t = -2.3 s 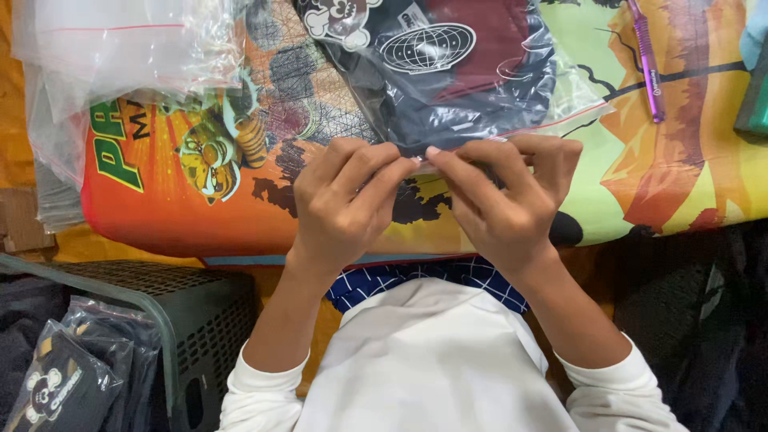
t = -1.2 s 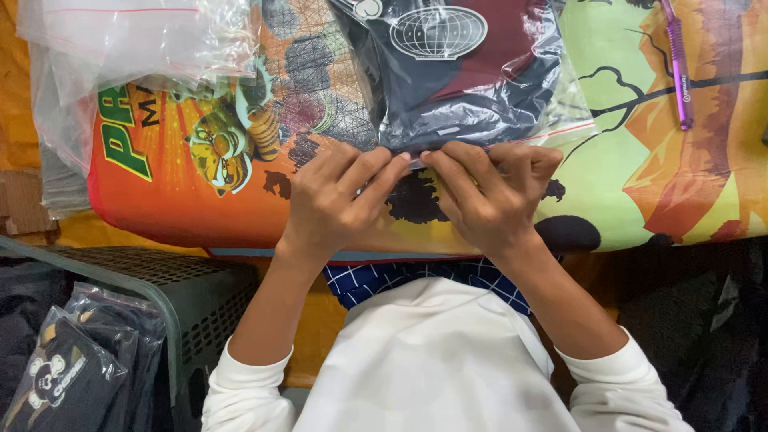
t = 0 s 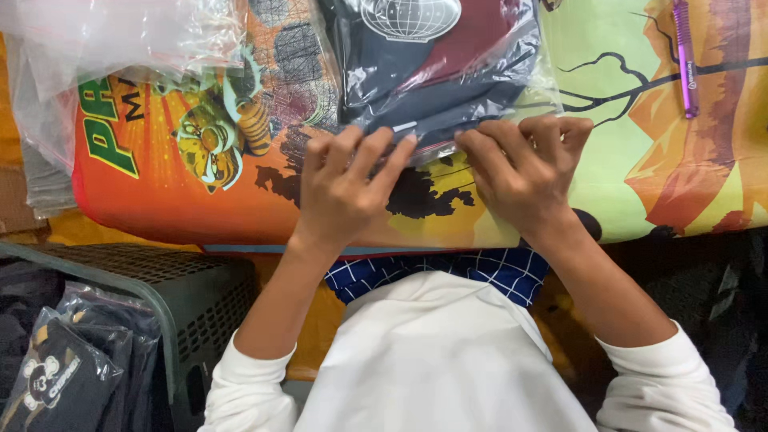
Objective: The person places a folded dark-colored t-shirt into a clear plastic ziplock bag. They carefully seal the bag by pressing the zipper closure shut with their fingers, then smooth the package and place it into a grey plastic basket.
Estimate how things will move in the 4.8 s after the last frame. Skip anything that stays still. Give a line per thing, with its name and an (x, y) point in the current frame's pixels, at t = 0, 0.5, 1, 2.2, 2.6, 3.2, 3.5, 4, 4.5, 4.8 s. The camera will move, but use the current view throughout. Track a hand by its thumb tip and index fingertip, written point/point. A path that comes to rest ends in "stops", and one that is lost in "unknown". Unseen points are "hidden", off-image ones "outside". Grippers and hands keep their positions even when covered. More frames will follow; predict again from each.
clear ziplock bag with navy and maroon item: (434, 46) (436, 47) (439, 55) (418, 48) (408, 53) (412, 54) stops
left hand: (405, 153)/(407, 143) (438, 170)/(424, 145) (453, 119)/(458, 46) (414, 121)/(421, 124) (445, 140)/(444, 143) (453, 137)/(446, 147) (456, 140)/(450, 147) (422, 156)/(425, 142) (412, 160)/(419, 131) (421, 155)/(421, 132)
right hand: (470, 126)/(468, 138) (473, 140)/(464, 145) (457, 142)/(458, 146) (481, 124)/(480, 127) (472, 127)/(472, 140) (493, 132)/(479, 144) (489, 134)/(479, 145) (471, 136)/(469, 145) (466, 134)/(467, 146) (466, 137)/(462, 145)

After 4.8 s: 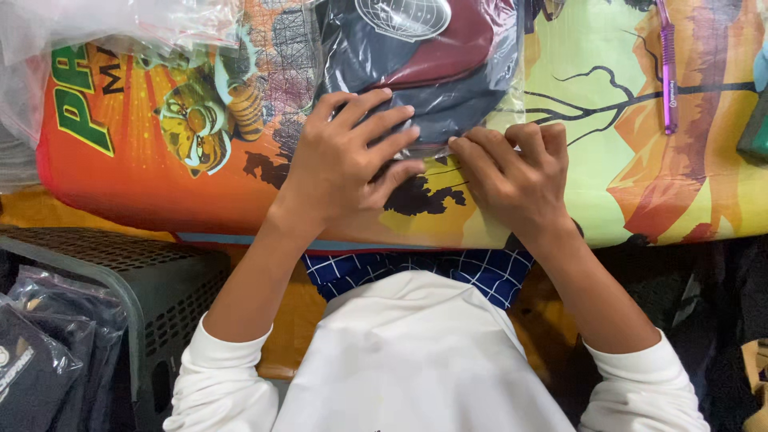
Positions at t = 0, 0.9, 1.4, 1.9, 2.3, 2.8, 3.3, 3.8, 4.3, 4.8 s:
clear ziplock bag with navy and maroon item: (420, 48) (426, 49) (426, 55) (425, 67) (415, 73) (413, 70) (415, 60) (411, 69) stops
left hand: (419, 152)/(420, 129) (442, 137)/(457, 3) (465, 122)/(457, 12) unknown
right hand: (464, 138)/(460, 145) (459, 142)/(454, 145) (449, 137)/(453, 147) (465, 135)/(458, 143) (472, 148)/(458, 144) (450, 144)/(454, 148) (467, 131)/(453, 140) (458, 141)/(448, 144) (476, 141)/(450, 148) (489, 151)/(459, 149)

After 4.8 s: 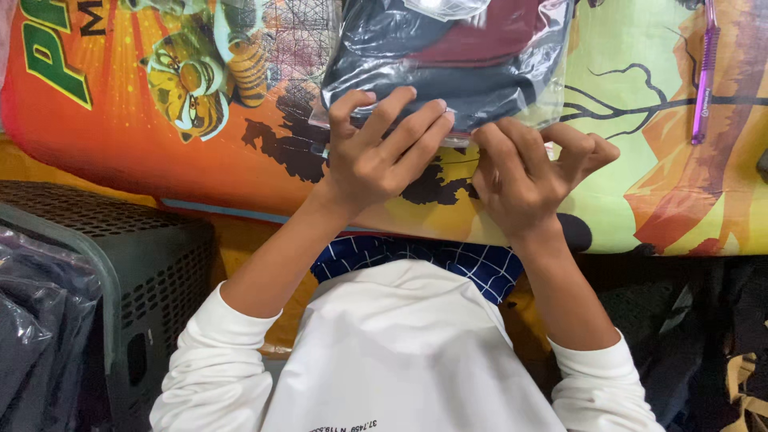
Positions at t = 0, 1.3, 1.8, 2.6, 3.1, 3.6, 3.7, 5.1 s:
left hand: (438, 116)/(446, 116) (438, 135)/(432, 129) (448, 158)/(442, 122) (430, 139)/(423, 143) (431, 139)/(445, 133) (439, 136)/(441, 134) (438, 135)/(441, 134) (419, 121)/(424, 126)
right hand: (518, 147)/(484, 141) (498, 129)/(478, 135) (494, 133)/(471, 139) (481, 130)/(461, 136) (503, 145)/(468, 141) (482, 133)/(463, 137) (481, 135)/(464, 139) (496, 146)/(470, 136)

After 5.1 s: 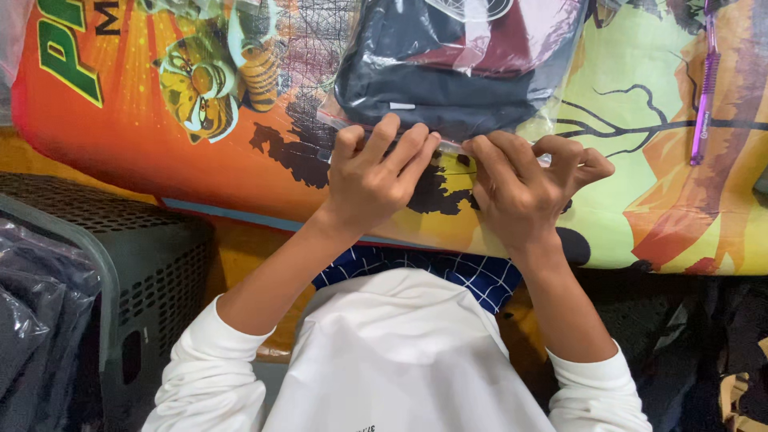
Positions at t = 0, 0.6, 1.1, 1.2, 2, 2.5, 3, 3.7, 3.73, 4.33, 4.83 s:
clear ziplock bag with navy and maroon item: (461, 48) (462, 43) (463, 30) (464, 27) (461, 28) (459, 26) (462, 27) (465, 20) (465, 18) outside outside
left hand: (427, 133)/(432, 138) (402, 135)/(411, 133) (408, 129)/(419, 127) (412, 126)/(420, 126) (415, 125)/(412, 139) (418, 136)/(420, 139) (414, 133)/(415, 139) (398, 134)/(407, 134) (399, 134)/(407, 135) (398, 126)/(398, 135) (391, 130)/(399, 135)
right hand: (501, 161)/(476, 150) (503, 162)/(477, 151) (471, 140)/(476, 152) (463, 139)/(473, 149) (450, 141)/(453, 150) (463, 139)/(459, 149) (465, 129)/(458, 145) (413, 21)/outside (403, 10)/outside (377, 10)/outside outside

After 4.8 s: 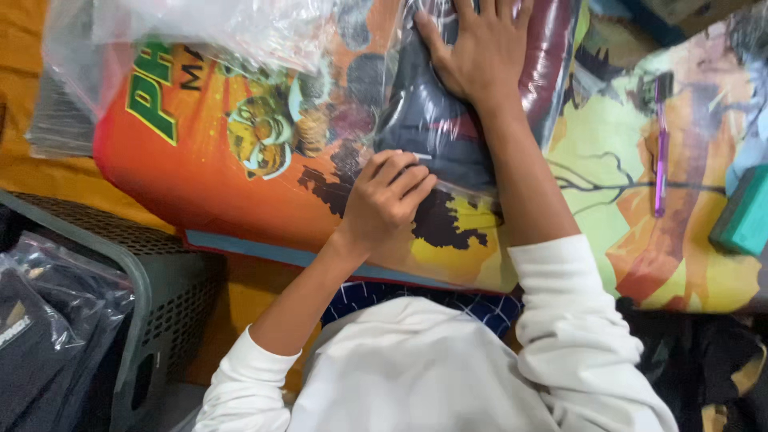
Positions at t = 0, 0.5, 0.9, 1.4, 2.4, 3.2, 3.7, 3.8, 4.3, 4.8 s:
clear ziplock bag with navy and maroon item: (478, 78) (483, 83) (487, 77) (485, 87) (480, 69) (478, 84) (481, 89) (481, 91) (484, 93) (488, 96)
teal rectangular block: (744, 211) (744, 211) (744, 211) outside (443, 57) (428, 84) (589, 140) (590, 146) (597, 155) (597, 155)
right hand: (425, 24)/outside (470, 57)/(505, 4) (412, 72)/(429, 14) (767, 182)/outside (440, 69)/(434, 21) (417, 101)/(409, 54) (573, 134)/(606, 93) (580, 136)/(613, 102) (456, 195)/(450, 189) (462, 180)/(458, 192)

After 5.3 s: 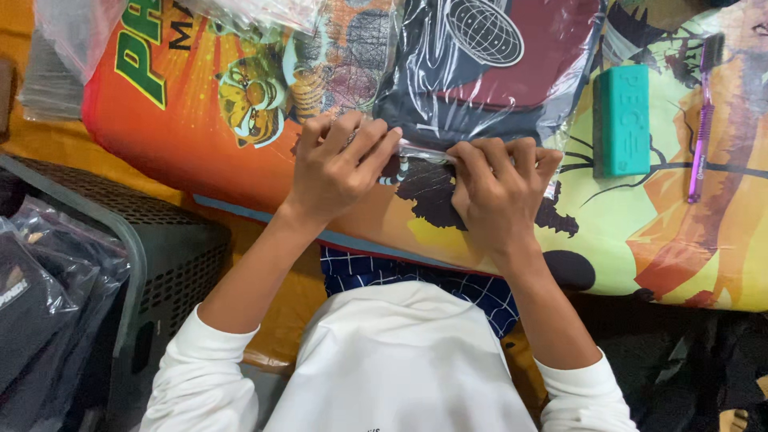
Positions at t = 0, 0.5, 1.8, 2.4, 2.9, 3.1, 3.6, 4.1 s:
left hand: (395, 134)/(395, 133) (396, 136)/(397, 145) (403, 131)/(393, 146) (400, 131)/(395, 145) (400, 135)/(394, 145) (390, 137)/(389, 141) (362, 121)/(367, 132) (371, 123)/(366, 135)
right hand: (462, 148)/(459, 153) (460, 149)/(458, 155) (426, 145)/(420, 151) (408, 87)/(410, 32) (419, 142)/(410, 147) (424, 143)/(414, 150) (420, 134)/(418, 151) (418, 134)/(421, 149)

